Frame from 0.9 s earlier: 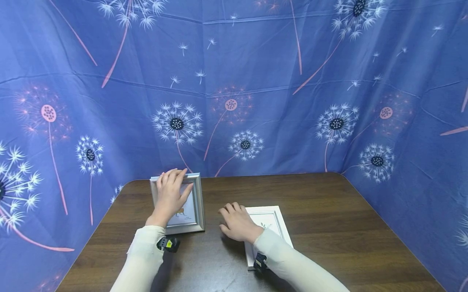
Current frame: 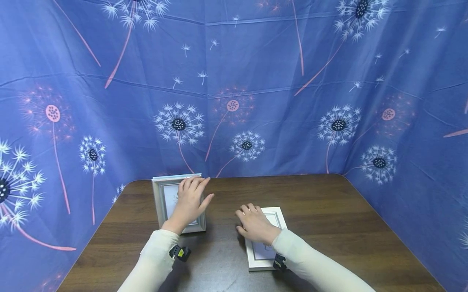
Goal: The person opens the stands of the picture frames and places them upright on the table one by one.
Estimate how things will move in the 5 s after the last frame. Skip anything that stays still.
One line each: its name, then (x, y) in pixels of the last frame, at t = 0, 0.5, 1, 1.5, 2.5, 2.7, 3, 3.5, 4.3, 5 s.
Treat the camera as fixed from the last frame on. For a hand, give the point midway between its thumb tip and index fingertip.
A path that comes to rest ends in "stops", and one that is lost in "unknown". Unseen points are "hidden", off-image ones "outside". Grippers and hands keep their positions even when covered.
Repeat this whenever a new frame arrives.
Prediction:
left hand: (215, 188) (226, 197) (233, 202) (243, 208) (255, 211) (255, 211) (256, 211) (259, 212) stops
right hand: (240, 222) (249, 222) (257, 221) (265, 220) (281, 216) (282, 215) (286, 214) (290, 210) (295, 212) (298, 212)

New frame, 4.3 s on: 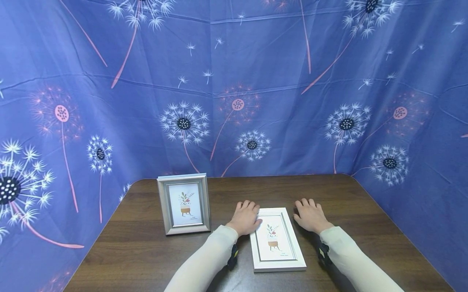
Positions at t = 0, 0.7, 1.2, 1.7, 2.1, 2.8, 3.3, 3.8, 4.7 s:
white picture frame: (273, 238) (273, 238) (273, 238) (273, 236) (273, 235) (272, 233) (272, 232) (271, 227) (269, 223)
left hand: (265, 215) (265, 215) (264, 215) (264, 211) (264, 207) (266, 203) (267, 202) (267, 198) (267, 197)
right hand: (301, 213) (304, 213) (305, 214) (303, 213) (305, 211) (307, 210) (310, 208) (310, 205) (311, 203)

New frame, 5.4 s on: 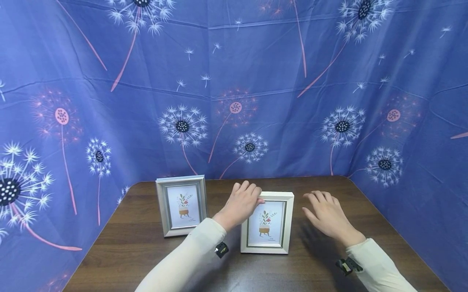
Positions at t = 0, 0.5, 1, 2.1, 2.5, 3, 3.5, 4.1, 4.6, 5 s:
white picture frame: (266, 223) (267, 221) (269, 217) (269, 216) (271, 218) (274, 220) (276, 223) (279, 225) (280, 228) (280, 229)
left hand: (266, 199) (269, 202) (270, 204) (262, 207) (259, 208) (257, 210) (258, 213) (260, 216) (263, 218) (264, 220)
right hand: (310, 204) (310, 205) (312, 205) (309, 206) (308, 206) (305, 207) (300, 208) (296, 209) (293, 209) (292, 209)

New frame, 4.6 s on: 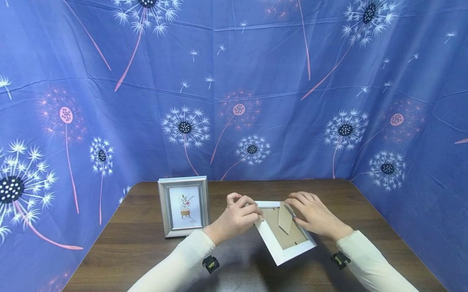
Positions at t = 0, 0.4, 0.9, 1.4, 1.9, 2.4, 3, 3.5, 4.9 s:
right hand: (295, 212) (294, 212) (292, 213) (293, 211) (296, 211) (298, 211) (301, 210) (302, 210) (313, 204)

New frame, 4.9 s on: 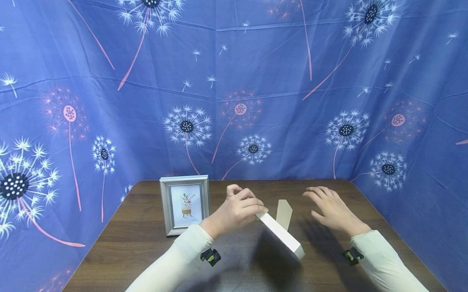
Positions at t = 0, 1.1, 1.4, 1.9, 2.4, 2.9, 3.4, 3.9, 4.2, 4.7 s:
white picture frame: (278, 231) (271, 231) (269, 230) (266, 228) (263, 226) (261, 225) stops
left hand: (269, 215) (269, 215) (268, 213) (266, 210) (265, 205) (263, 202) (262, 201) stops
right hand: (314, 204) (319, 208) (319, 210) (317, 214) (312, 221) (305, 228) (299, 238) (293, 246) (290, 249) (289, 248)

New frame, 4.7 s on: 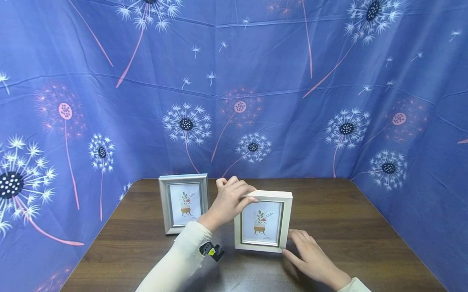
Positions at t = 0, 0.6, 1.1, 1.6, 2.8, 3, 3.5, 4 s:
white picture frame: (262, 221) (262, 220) (260, 217) (258, 213) (253, 209) stops
left hand: (261, 198) (261, 196) (259, 192) (258, 188) (253, 186) stops
right hand: (288, 247) (290, 244) (288, 240) (285, 233) (278, 229) stops

